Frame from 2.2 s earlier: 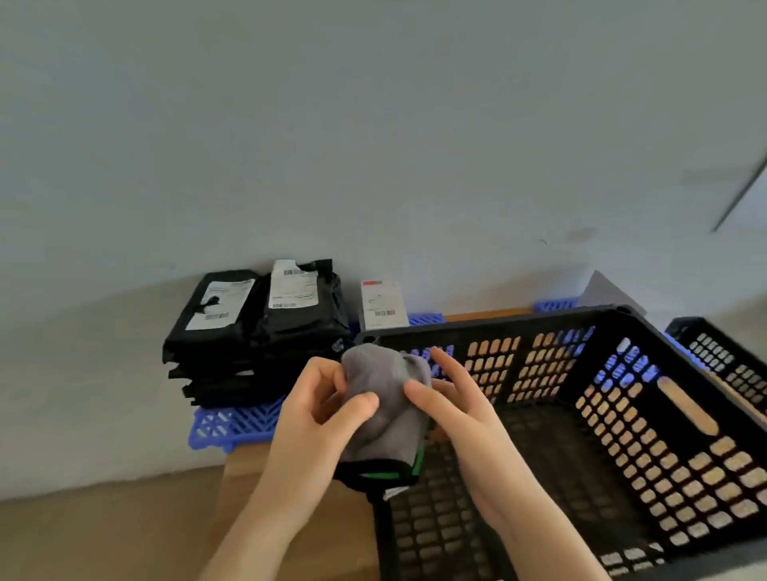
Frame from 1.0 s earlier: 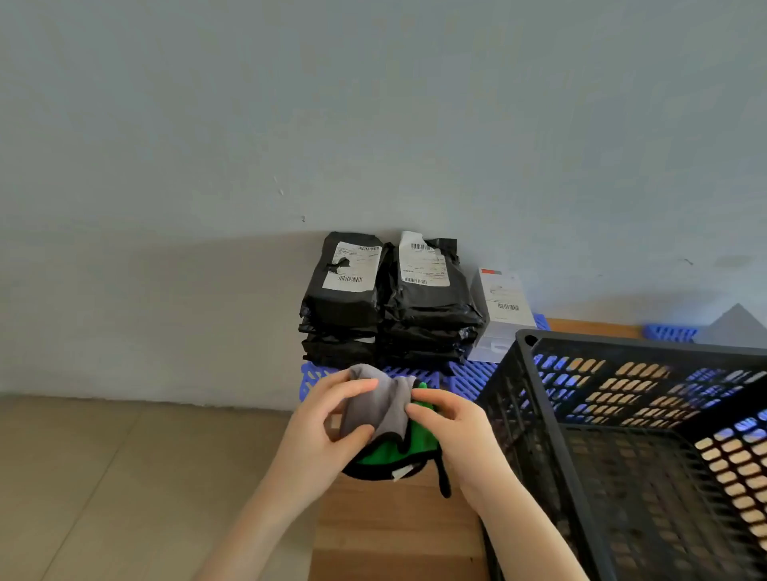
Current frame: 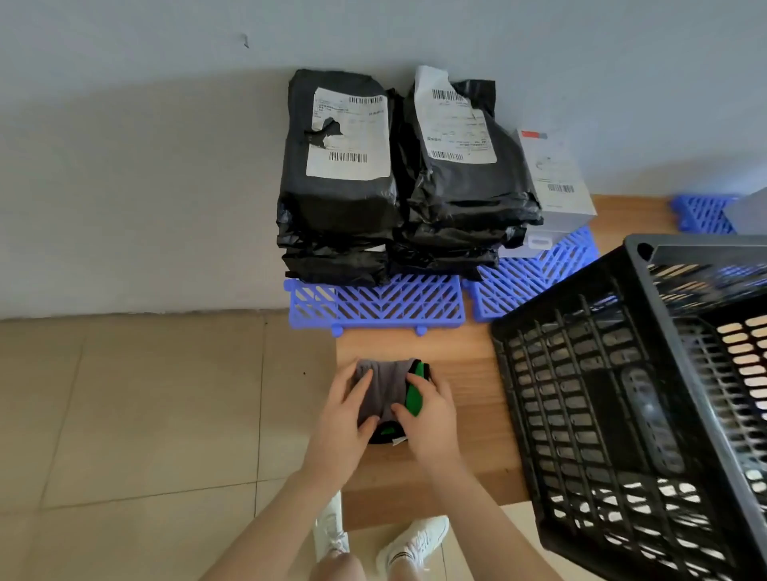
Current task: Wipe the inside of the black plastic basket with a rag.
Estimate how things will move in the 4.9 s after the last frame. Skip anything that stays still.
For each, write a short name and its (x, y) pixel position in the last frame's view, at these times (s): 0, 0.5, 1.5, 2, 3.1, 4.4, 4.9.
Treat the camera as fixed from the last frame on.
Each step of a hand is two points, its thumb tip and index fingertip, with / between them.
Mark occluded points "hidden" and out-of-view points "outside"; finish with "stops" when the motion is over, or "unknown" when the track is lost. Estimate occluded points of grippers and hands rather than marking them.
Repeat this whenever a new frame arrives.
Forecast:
left hand: (373, 419)/(369, 369) (373, 437)/(375, 391) (372, 440)/(373, 391) (379, 430)/(365, 386) (497, 445)/(494, 393) outside outside
right hand: (394, 404)/(408, 371) (408, 399)/(417, 391) (424, 403)/(429, 402) (391, 412)/(395, 372) (570, 435)/(559, 371) outside outside

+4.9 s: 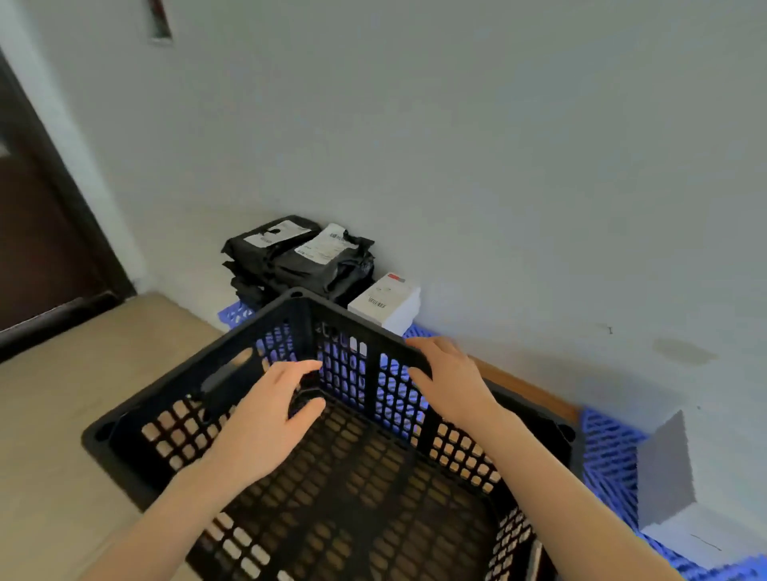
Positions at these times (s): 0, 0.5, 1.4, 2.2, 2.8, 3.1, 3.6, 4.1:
black plastic basket: (342, 461) (365, 475) (357, 565) outside outside hidden outside outside
left hand: (322, 395)/(321, 357) (271, 505)/(232, 456) outside outside unknown
right hand: (409, 363)/(407, 333) (409, 384)/(403, 341) (472, 472)/(441, 411) outside unknown

